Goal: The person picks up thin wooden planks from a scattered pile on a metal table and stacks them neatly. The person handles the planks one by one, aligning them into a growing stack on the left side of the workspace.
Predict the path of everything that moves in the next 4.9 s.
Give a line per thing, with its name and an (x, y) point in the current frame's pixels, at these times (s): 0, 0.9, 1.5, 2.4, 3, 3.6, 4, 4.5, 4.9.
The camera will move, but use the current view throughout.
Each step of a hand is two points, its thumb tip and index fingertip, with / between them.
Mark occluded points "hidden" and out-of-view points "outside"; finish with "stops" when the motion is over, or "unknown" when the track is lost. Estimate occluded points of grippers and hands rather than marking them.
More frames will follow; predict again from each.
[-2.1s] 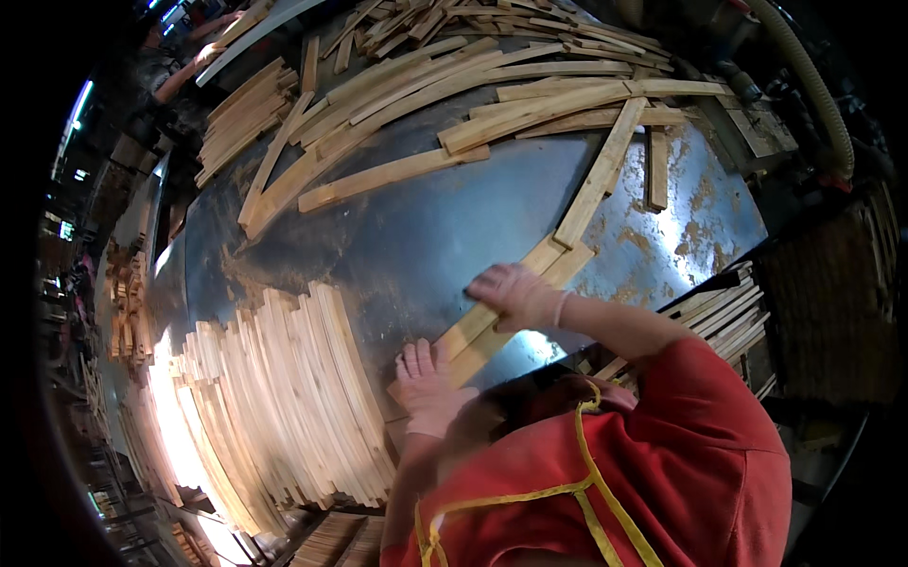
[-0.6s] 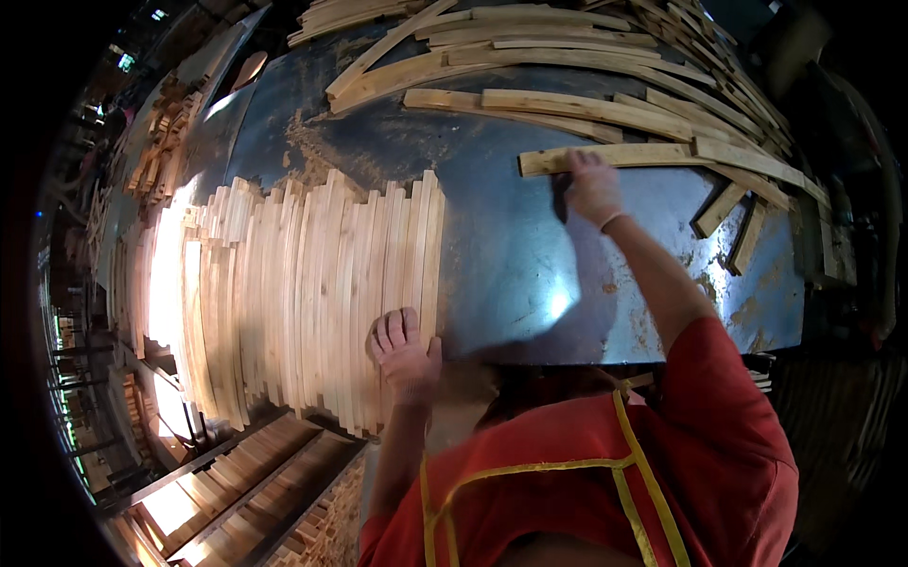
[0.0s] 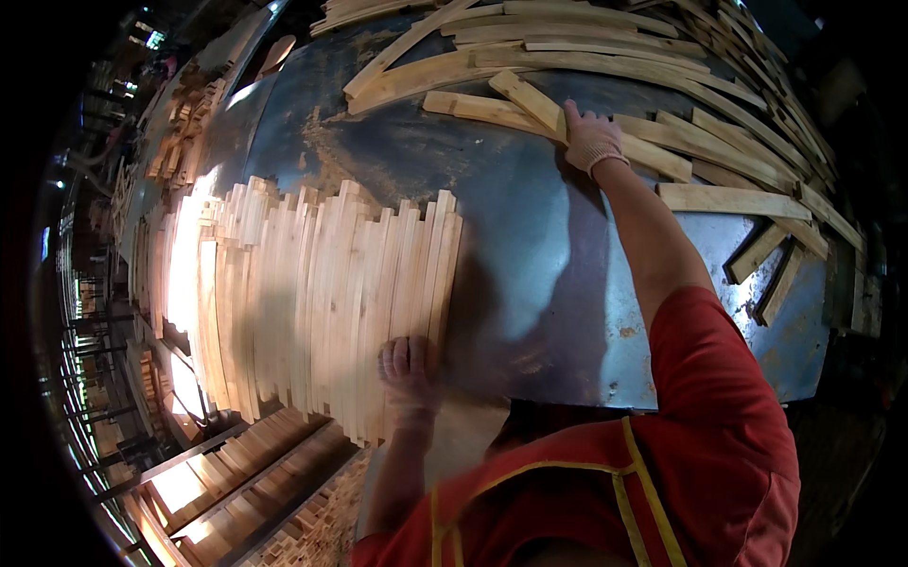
pale wooden plank: (733, 201) (734, 225) (790, 213) (729, 207) (631, 202) (490, 293) (481, 301) hidden hidden
pale wooden plank: (589, 130) (460, 308) hidden hidden hidden hidden hidden hidden hidden
tan wooden plank: (497, 115) (497, 115) (550, 157) (473, 302) hidden hidden hidden hidden hidden
small bunch of wooden planks: hidden hidden hidden hidden hidden (744, 170) (727, 159) (679, 239) (603, 307)
left hand: (434, 364)/(419, 337) (460, 364)/(436, 328) (458, 369)/(445, 335) (475, 357)/(453, 321) (470, 361)/(454, 325) (495, 344)/(481, 305) (488, 355)/(478, 316) (493, 352)/(480, 313) (592, 360)/(596, 345)
right hand: (565, 143)/(573, 104) (646, 245)/(637, 212) (527, 166)/(534, 121) (706, 211)/(703, 190) (594, 194)/(596, 167) (502, 327)/(503, 310) (733, 179)/(744, 137) (680, 260)/(676, 229) (629, 299)/(594, 293)

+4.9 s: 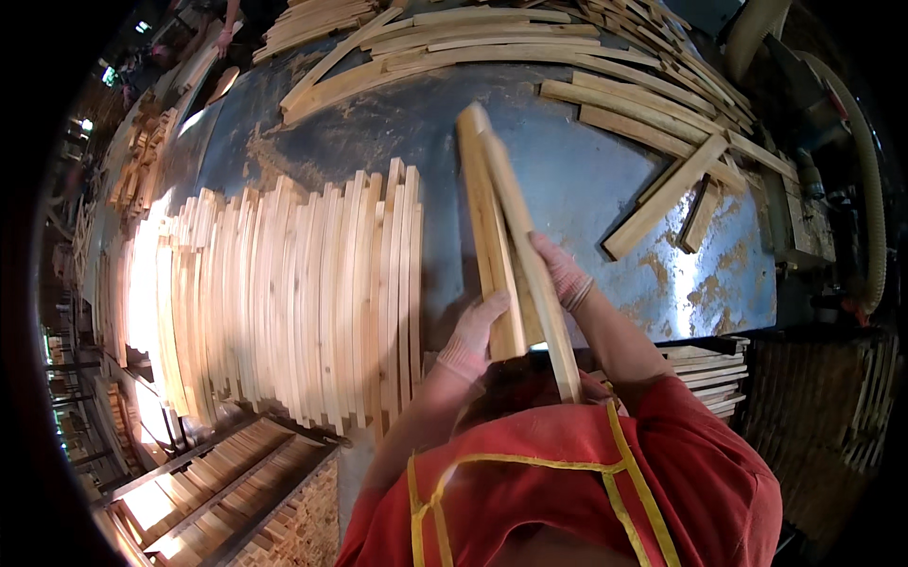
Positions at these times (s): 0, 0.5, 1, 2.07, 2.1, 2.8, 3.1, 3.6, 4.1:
small bunch of wooden planks: (511, 248) (426, 261) (419, 270) hidden hidden hidden hidden hidden hidden
pale wooden plank: (667, 196) (667, 196) (669, 207) (453, 299) (443, 309) hidden hidden hidden hidden
bundle of aligned wooden planks: hidden hidden hidden (426, 301) (426, 301) (483, 268) (483, 250) (554, 196) (470, 284)
left hand: (505, 294)/(512, 288) (455, 366)/(413, 329) (436, 353)/(411, 321) (470, 383)/(439, 360) (456, 386)/(422, 364) (434, 324)/(415, 320) (475, 255)/(423, 255) (441, 226)/(379, 177) (423, 310)/(413, 308)
right hand: (532, 234)/(502, 241) (436, 304)/(439, 290) (623, 262)/(604, 237) (481, 287)/(481, 272) (471, 294)/(471, 278) (506, 237)/(516, 214) (500, 220)/(502, 209) (562, 187)/(556, 158) (526, 302)/(522, 280)

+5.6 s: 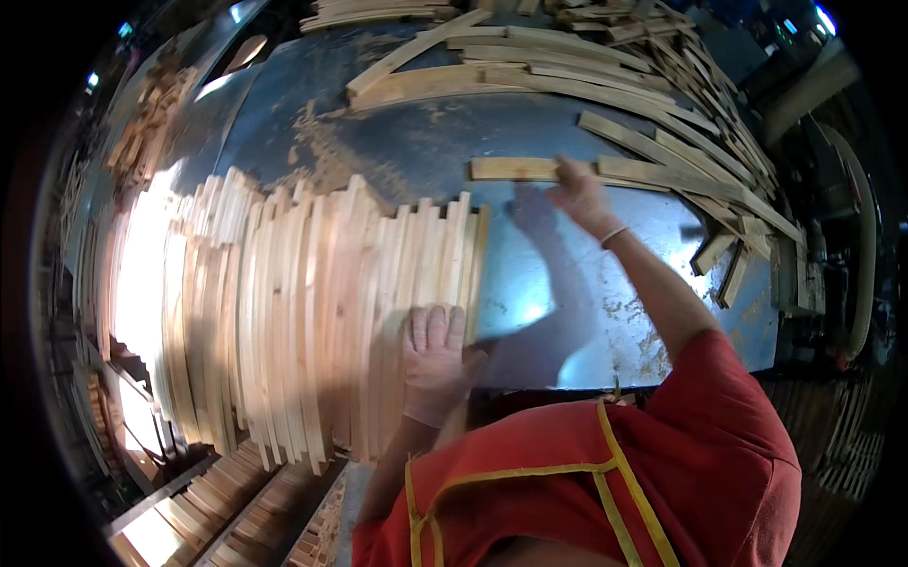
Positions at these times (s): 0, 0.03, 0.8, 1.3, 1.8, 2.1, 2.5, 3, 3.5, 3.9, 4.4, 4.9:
tan wooden plank: (536, 169) (536, 169) (565, 205) (346, 325) hidden hidden hidden hidden hidden hidden hidden hidden
pair of pale wooden planks: (674, 177) (674, 177) (674, 177) (674, 177) (577, 161) (574, 160) (556, 174) (397, 291) (338, 329) hidden hidden hidden
pair of tan wooden planks: hidden hidden hidden hidden hidden hidden hidden (681, 215) (596, 181) (589, 189) (552, 185) (554, 325)
left hand: (455, 348)/(429, 312) (465, 349)/(441, 313) (474, 348)/(451, 312) (362, 360)/(326, 337) (464, 346)/(437, 310) (459, 349)/(438, 313) (468, 344)/(442, 310) (411, 350)/(381, 335) (356, 377)/(320, 359) (454, 370)/(416, 340) (464, 360)/(426, 335) (527, 362)/(476, 327)
right hand: (558, 195)/(557, 157) (588, 187)/(588, 147) (576, 238)/(572, 204) (496, 364)/(476, 324) (644, 188)/(649, 156) (641, 180)/(628, 153) (576, 196)/(563, 166) (562, 275)/(545, 249) (662, 193)/(666, 162) (691, 206)/(683, 175) (576, 203)/(568, 164) (526, 308)/(524, 273)

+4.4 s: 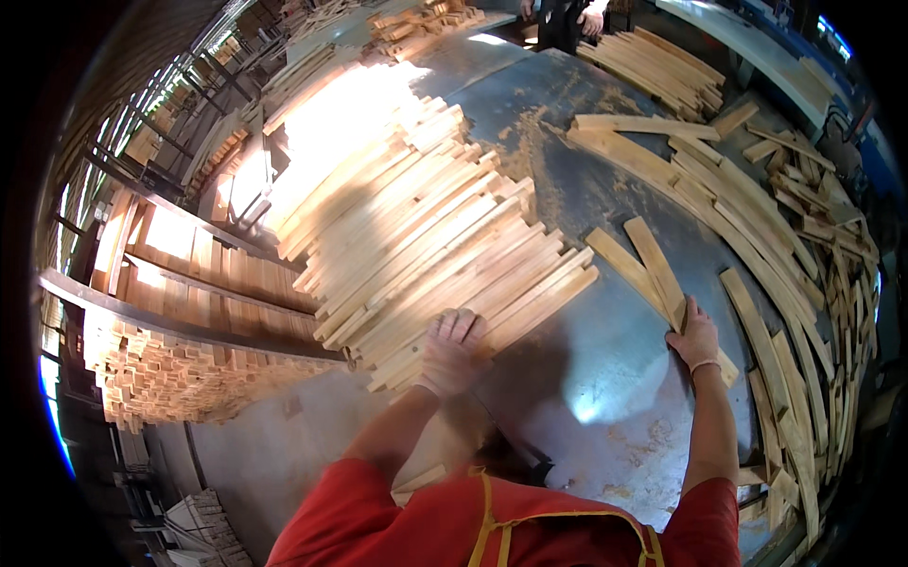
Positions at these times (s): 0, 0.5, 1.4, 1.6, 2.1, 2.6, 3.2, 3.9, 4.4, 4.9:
pair of tan wooden planks: (660, 295) (558, 370) hidden hidden hidden hidden hidden hidden hidden hidden
pale wooden plank: hidden (767, 423) (780, 413) (742, 418) (556, 362) (433, 286) hidden hidden hidden hidden
long tan wooden plank: (755, 333) (755, 333) (755, 333) (755, 333) (755, 333) (672, 305) (583, 280) (339, 202) (336, 178) hidden
tan wooden plank: hidden hidden hidden hidden hidden hidden (684, 312) (684, 312) (684, 312) (597, 336)
left hand: (491, 364)/(484, 320) (525, 401)/(519, 346) (421, 330)/(418, 290) (519, 399)/(527, 356) (528, 390)/(533, 347) (413, 323)/(409, 285) (475, 348)/(464, 286) (340, 235)/(342, 229) (312, 223)/(311, 207) (453, 312)/(459, 268)
right hand: (674, 335)/(693, 300) (562, 364)/(588, 346) (756, 408)/(771, 380) (719, 420)/(733, 388) (647, 354)/(658, 336) (680, 346)/(698, 327) (580, 296)/(584, 293) (563, 345)/(592, 328) (597, 370)/(626, 351) (556, 382)/(588, 365)

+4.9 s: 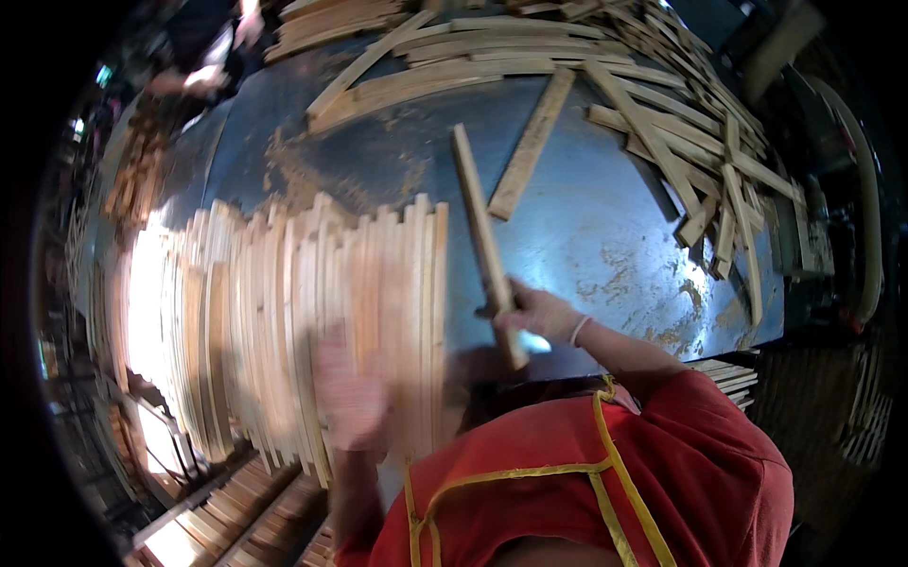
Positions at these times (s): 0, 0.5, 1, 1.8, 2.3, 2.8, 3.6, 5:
tan wooden plank: (487, 248) (463, 219) (517, 220) hidden hidden hidden hidden hidden
tan wooden plank: (532, 142) (532, 142) (545, 213) hidden hidden hidden hidden hidden
tan wooden plank: (643, 135) (639, 128) (588, 253) (448, 322) hidden hidden hidden hidden
pale wooden plank: hidden hidden hidden (751, 187) (709, 210) (538, 255) (452, 299) hidden
tan wooden plank: hidden hidden hidden (702, 154) (702, 154) (598, 190) (473, 296) hidden
pair of pale wooden planks: hidden hidden hidden hidden hidden hidden (715, 192) (636, 266)
left hand: (375, 359)/(339, 325) (495, 271)/(466, 234) (538, 320)/(498, 280) (520, 399)/(493, 361) (634, 309)/(620, 275) (553, 309)/(540, 308) (487, 382)/(456, 355) (554, 388)/(539, 352)
right hand: (500, 314)/(505, 275) (643, 174)/(654, 151) (573, 305)/(571, 271) (660, 237)/(664, 216) (689, 223)/(690, 189) (624, 213)/(617, 184) (618, 255)/(630, 228) (621, 285)/(626, 243)

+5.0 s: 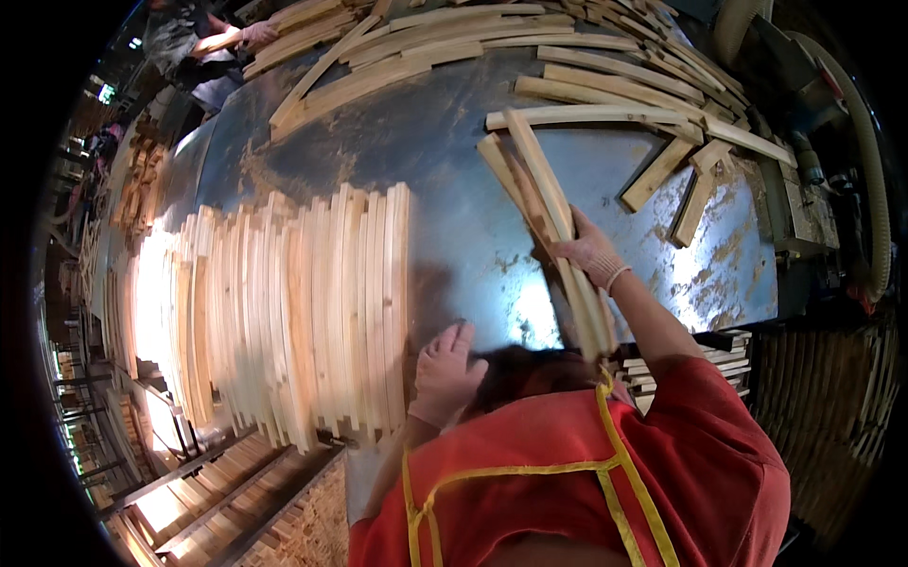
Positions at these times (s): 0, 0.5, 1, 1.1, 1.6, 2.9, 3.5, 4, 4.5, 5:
pair of pale wooden planks: (562, 234) (412, 274) (408, 277) (408, 277) hidden hidden hidden hidden hidden hidden
tan wooden plank: (522, 206) (543, 226) (543, 226) (543, 226) (543, 226) (543, 226) (561, 145) (464, 321) hidden hidden
pale wooden plank: (589, 116) (589, 116) (589, 116) (589, 116) (507, 142) (420, 279) hidden hidden hidden hidden
pale wooden plank: (749, 142) (749, 142) (664, 130) (624, 119) (529, 138) (436, 280) hidden hidden hidden hidden
whitish wooden plank: hidden hidden (758, 129) (758, 129) (758, 129) (703, 112) (604, 153) stops
bundle of aligned wooden planks: hidden hidden hidden hidden hidden (399, 298) (399, 298) (432, 320) (473, 295) (471, 195)
left hand: (479, 363)/(462, 325) (424, 355)/(400, 317) (417, 358)/(394, 331) (416, 363)/(394, 336) (425, 360)/(398, 330) (443, 327)/(421, 287) (457, 314)/(430, 283) (366, 426)/(361, 424) (408, 357)/(405, 356) (446, 211)/(384, 206)
right hand: (544, 254)/(560, 213) (446, 301)/(452, 292) (665, 143)/(663, 127) (632, 142)/(633, 128) (555, 186)/(550, 144) (678, 128)/(670, 101) (597, 171)/(579, 146) (464, 318)/(475, 285) (498, 249)/(510, 221) (518, 173)/(520, 150)

